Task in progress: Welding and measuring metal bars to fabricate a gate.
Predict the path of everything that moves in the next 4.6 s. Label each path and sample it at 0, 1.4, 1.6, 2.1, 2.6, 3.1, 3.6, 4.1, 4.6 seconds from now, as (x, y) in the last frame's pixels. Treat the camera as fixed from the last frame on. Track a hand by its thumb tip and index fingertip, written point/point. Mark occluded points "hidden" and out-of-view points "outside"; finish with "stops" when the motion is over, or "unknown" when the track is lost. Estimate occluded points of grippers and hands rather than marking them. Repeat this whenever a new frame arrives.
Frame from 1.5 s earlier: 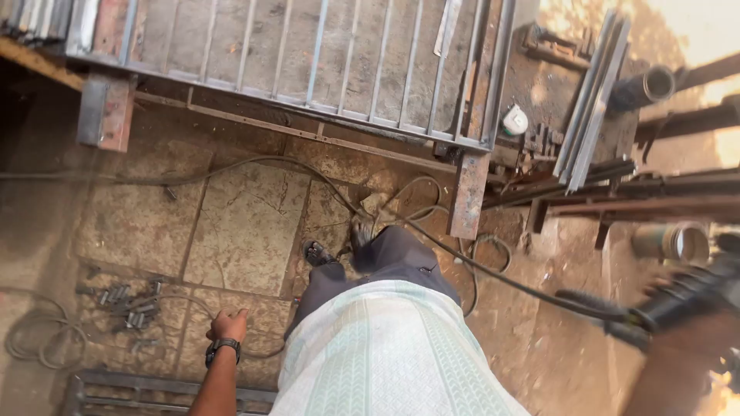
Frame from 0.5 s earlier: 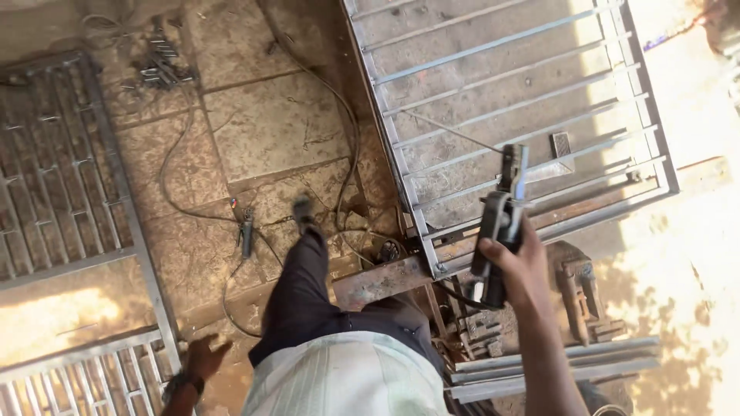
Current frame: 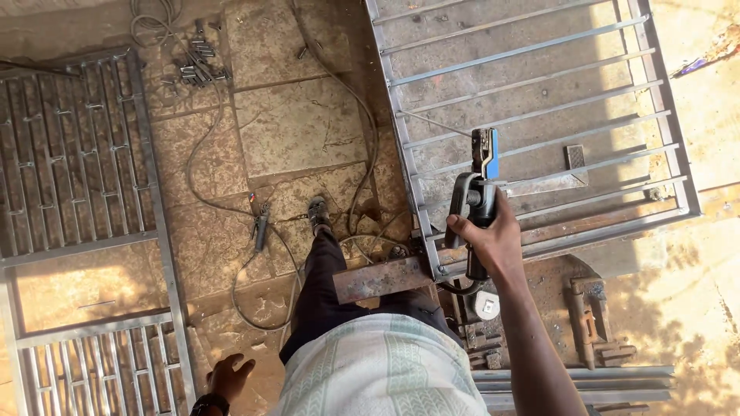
blue and black welding electrode holder: (480, 199) (483, 204) (486, 204) (486, 237) (481, 240) (481, 241) (488, 251) (491, 275) (486, 274)
left hand: (253, 359)/(240, 354) (259, 354)/(247, 349) (259, 352)/(247, 347) (255, 341)/(243, 335) (256, 337)/(243, 330) (256, 339)/(243, 332) (255, 333)/(244, 326) (255, 322)/(244, 313) (254, 322)/(243, 314)
right hand: (451, 220)/(485, 192) (463, 220)/(475, 207) (470, 216)/(477, 210) (468, 257)/(481, 236) (459, 258)/(478, 234) (461, 260)/(479, 238) (470, 270)/(486, 247) (468, 299)/(487, 275) (465, 298)/(482, 275)

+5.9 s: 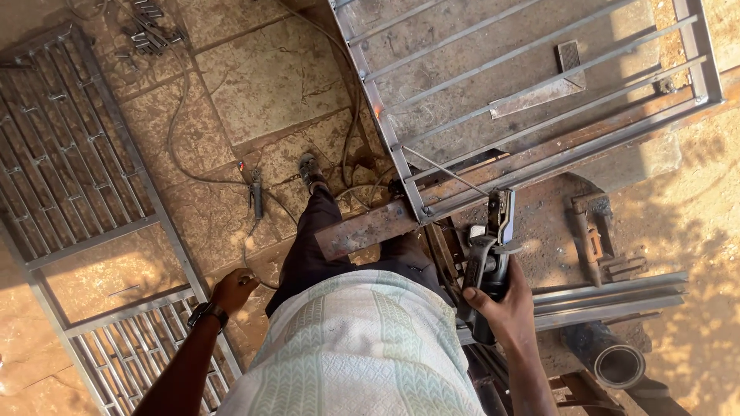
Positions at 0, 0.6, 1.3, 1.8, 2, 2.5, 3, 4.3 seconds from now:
blue and black welding electrode holder: (493, 257) (484, 247) (480, 246) (471, 243) (468, 243) (471, 242) (467, 242) (488, 259)
left hand: (259, 279)/(250, 271) (261, 288)/(252, 280) (263, 285)/(255, 277) (262, 286)/(254, 279) (262, 285)/(253, 278) (262, 284)/(254, 278) (261, 283)/(251, 278) (263, 262)/(254, 255)
right hand: (467, 291)/(493, 261) (454, 279)/(482, 245) (445, 278)/(479, 241) (438, 278)/(470, 243) (436, 279)/(470, 243) (436, 275)/(469, 241) (435, 277)/(465, 245) (461, 292)/(490, 258)

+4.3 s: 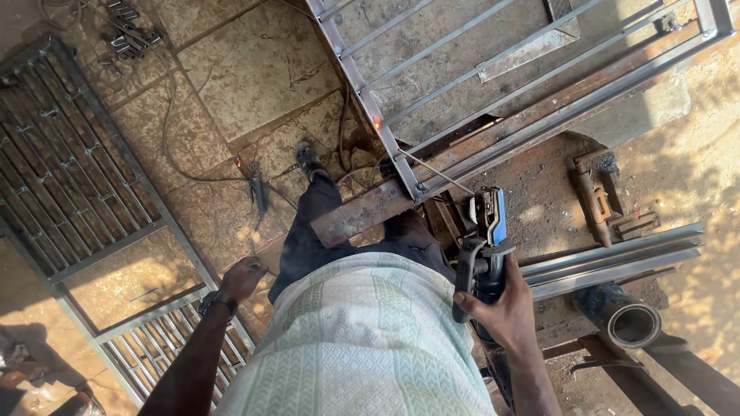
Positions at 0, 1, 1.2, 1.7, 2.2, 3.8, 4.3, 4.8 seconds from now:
blue and black welding electrode holder: (488, 257) (485, 256) (486, 259) (484, 257) (481, 257) (616, 214) stops
white tape measure: (472, 210) (472, 210) (472, 210) (472, 210) (472, 210) (472, 210) (510, 224) (347, 242)
right hand: (460, 293)/(491, 254) (459, 297)/(486, 262) (459, 297)/(486, 263) (458, 295)/(488, 256) (456, 296)/(485, 257) (520, 196)/(550, 184) (489, 224)/(541, 220) (357, 237)/(391, 222)

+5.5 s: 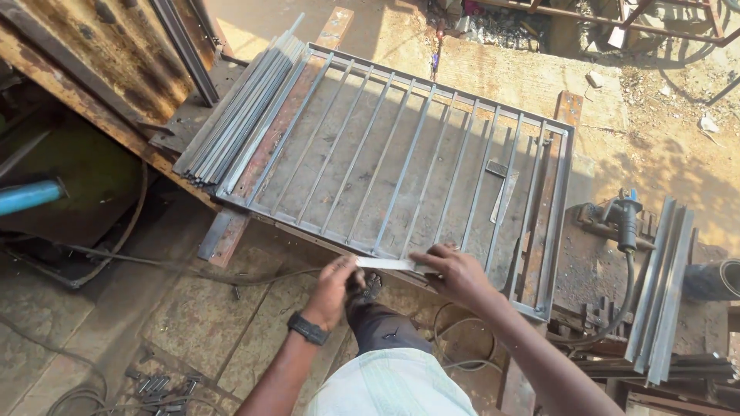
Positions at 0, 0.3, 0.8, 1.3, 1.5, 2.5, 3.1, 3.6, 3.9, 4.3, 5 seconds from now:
white tape measure: (428, 266) (507, 191) (522, 128) (509, 116) (508, 117) (520, 127) (513, 128) (475, 112) (475, 115) (521, 115) (523, 131)
left hand: (348, 257)/(355, 267) (274, 165)/(285, 169) (340, 123)/(334, 102) (343, 114)/(339, 94) (341, 114)/(338, 95) (353, 137)/(356, 116) (361, 149)/(355, 145) (358, 152)/(356, 149) (357, 152)/(354, 148) (358, 148)/(378, 144) (357, 152)/(379, 149)
right hand: (429, 277)/(411, 256) (500, 196)/(494, 186) (511, 129)/(517, 124) (502, 121)/(505, 113) (501, 121)/(505, 114) (510, 130)/(516, 123) (504, 132)/(508, 124) (466, 117)/(469, 110) (467, 118)/(471, 112) (510, 120)/(515, 115) (518, 133)/(519, 127)

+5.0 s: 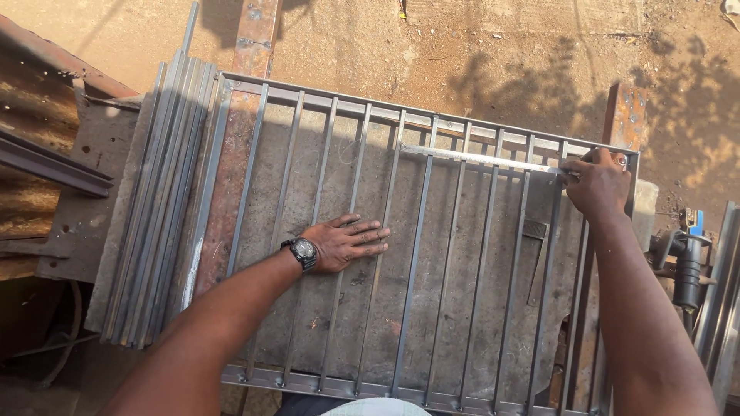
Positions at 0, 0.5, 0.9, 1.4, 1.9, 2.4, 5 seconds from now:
white tape measure: (570, 174) (569, 173) (547, 161) (527, 161) (534, 166) (545, 279) (613, 234)
left hand: (356, 258)/(385, 248) (357, 259)/(383, 247) (357, 258)/(387, 248) (357, 258)/(386, 247) (357, 260)/(384, 249) (350, 251)/(382, 243) (360, 215)/(389, 205)
right hand: (562, 178)/(564, 167) (560, 180)/(560, 168) (542, 168)/(544, 158) (521, 167)/(526, 156) (523, 173)/(531, 158) (524, 263)/(524, 257) unknown

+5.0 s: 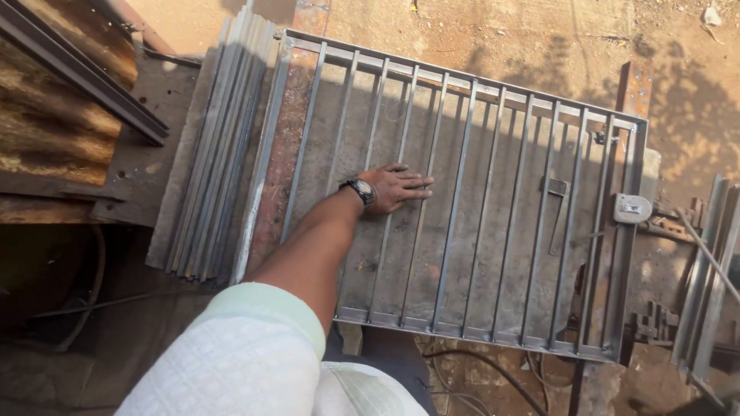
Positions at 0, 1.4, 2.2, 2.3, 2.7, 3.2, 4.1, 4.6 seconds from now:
blue and black welding electrode holder: hidden (455, 141) (450, 138) (450, 138) (450, 141) (447, 144) (474, 149) (474, 150)
left hand: (403, 202)/(430, 194) (409, 224)/(434, 215) stops

